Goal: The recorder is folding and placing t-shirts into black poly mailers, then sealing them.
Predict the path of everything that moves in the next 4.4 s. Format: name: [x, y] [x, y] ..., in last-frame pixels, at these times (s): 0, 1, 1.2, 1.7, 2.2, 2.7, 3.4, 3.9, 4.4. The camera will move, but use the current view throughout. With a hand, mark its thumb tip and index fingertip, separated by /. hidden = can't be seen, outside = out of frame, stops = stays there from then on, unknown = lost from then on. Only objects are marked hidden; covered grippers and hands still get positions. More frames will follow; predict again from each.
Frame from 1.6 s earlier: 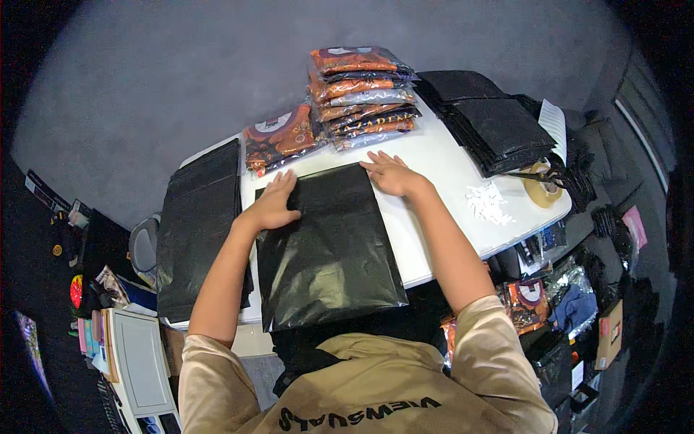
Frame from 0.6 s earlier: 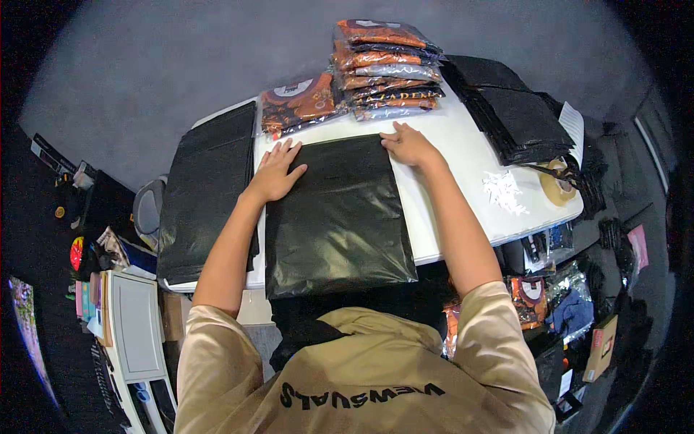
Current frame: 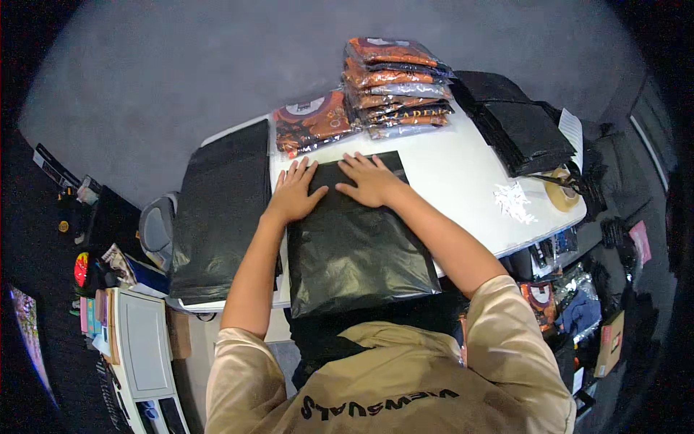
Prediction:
right hand: [337, 188]/[341, 161] [378, 161]/[378, 152] [376, 162]/[378, 152] [366, 155]/[369, 149] [377, 143]/[377, 142] [383, 141]/[384, 140] [392, 131]/[395, 133] [403, 136]/[404, 133] [404, 182]/[399, 160]

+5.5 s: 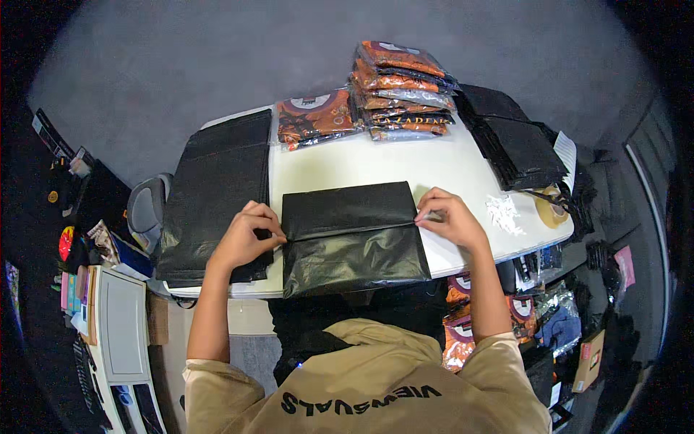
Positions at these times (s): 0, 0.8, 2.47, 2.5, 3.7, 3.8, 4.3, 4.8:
black poly mailer: [352, 238] [351, 240] [358, 212] stops
left hand: [280, 241]/[280, 235] [302, 188]/[297, 193] [290, 214]/[290, 209] [290, 215]/[291, 209] [340, 184]/[331, 162] [323, 185]/[312, 164] [293, 215]/[299, 202] [302, 212]/[301, 201]
right hand: [421, 224]/[422, 218] [386, 184]/[395, 184] [379, 188]/[380, 176] [366, 184]/[366, 170] [369, 182]/[378, 156] unknown

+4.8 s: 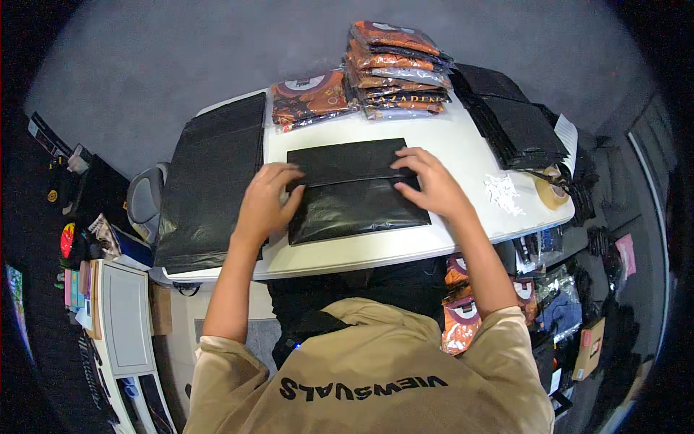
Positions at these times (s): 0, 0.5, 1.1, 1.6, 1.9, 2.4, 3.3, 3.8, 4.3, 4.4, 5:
left hand: [298, 191]/[298, 181] [328, 233]/[313, 192] [294, 213]/[292, 199] [290, 195]/[289, 189] [290, 198]/[290, 193] [296, 191]/[296, 185] [327, 172]/[305, 146] [372, 163]/[366, 142] [315, 194]/[304, 163] [321, 215]/[312, 177] [290, 204]/[281, 209]
right hand: [401, 186]/[399, 168] [395, 227]/[402, 191] [404, 207]/[406, 191] [415, 176]/[415, 171] [414, 182]/[417, 177] [348, 169]/[354, 142] [365, 168]/[382, 138] [369, 170]/[384, 139] [380, 176]/[395, 145] [394, 195]/[397, 165] [419, 188]/[428, 195]

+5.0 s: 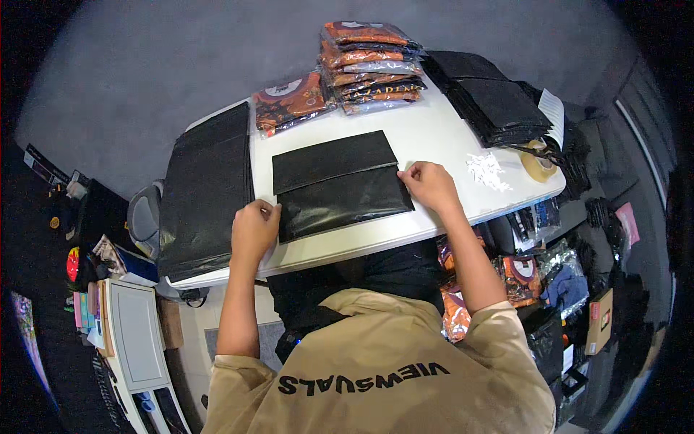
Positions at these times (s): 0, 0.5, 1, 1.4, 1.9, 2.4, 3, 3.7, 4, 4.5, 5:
black poly mailer: [337, 184] [338, 185] [338, 186] [366, 183] stops
left hand: [277, 205]/[270, 211] [276, 203]/[270, 209] [276, 208]/[270, 215] [307, 203]/[301, 221] [295, 205]/[290, 207] [304, 189]/[306, 182] [303, 190]/[305, 184] [355, 207]/[339, 173] [320, 198]/[303, 180] [460, 165]/[456, 156] [471, 170]/[467, 161]
right hand: [401, 175]/[411, 181] [403, 172]/[407, 174] [398, 173]/[407, 175] [430, 174]/[435, 178] [427, 187]/[431, 177] [422, 170]/[422, 166] [423, 174]/[418, 165] [370, 208]/[379, 171] [394, 206]/[407, 173] [490, 184]/[492, 173] [481, 179]/[483, 174]

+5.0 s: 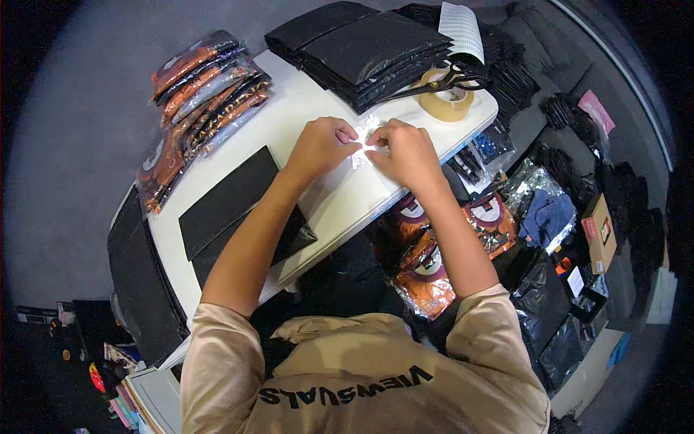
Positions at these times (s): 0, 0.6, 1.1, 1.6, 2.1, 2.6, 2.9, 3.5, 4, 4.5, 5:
small white paper label: [365, 146] [351, 134] [254, 182] [238, 209] [249, 216] stops
left hand: [358, 147]/[351, 137] [333, 139]/[332, 139] [224, 192]/[224, 181] [217, 219]/[218, 218] [228, 225]/[227, 223] [224, 228]/[223, 223] [229, 233]/[226, 226] [229, 232]/[227, 227] [230, 232]/[227, 227] [226, 232]/[224, 226] [223, 230]/[223, 225]
right hand: [372, 154]/[375, 145] [361, 141]/[362, 124] [254, 191]/[259, 189] [233, 213]/[236, 209] [248, 215]/[242, 209] stops

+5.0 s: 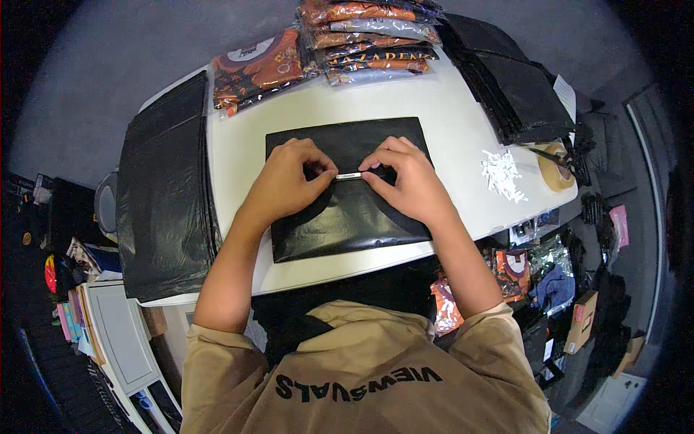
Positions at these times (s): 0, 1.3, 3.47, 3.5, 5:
piece of clear tape: hidden hidden [360, 245] [359, 245] [318, 141]
left hand: [328, 175]/[329, 170] [374, 173]/[369, 199] [340, 249]/[338, 245] [337, 247]/[334, 245] [310, 135]/[306, 131]
right hand: [372, 175]/[369, 167] [504, 247]/[500, 251] [376, 242]/[381, 229] [377, 239]/[382, 227] [365, 178]/[363, 168]

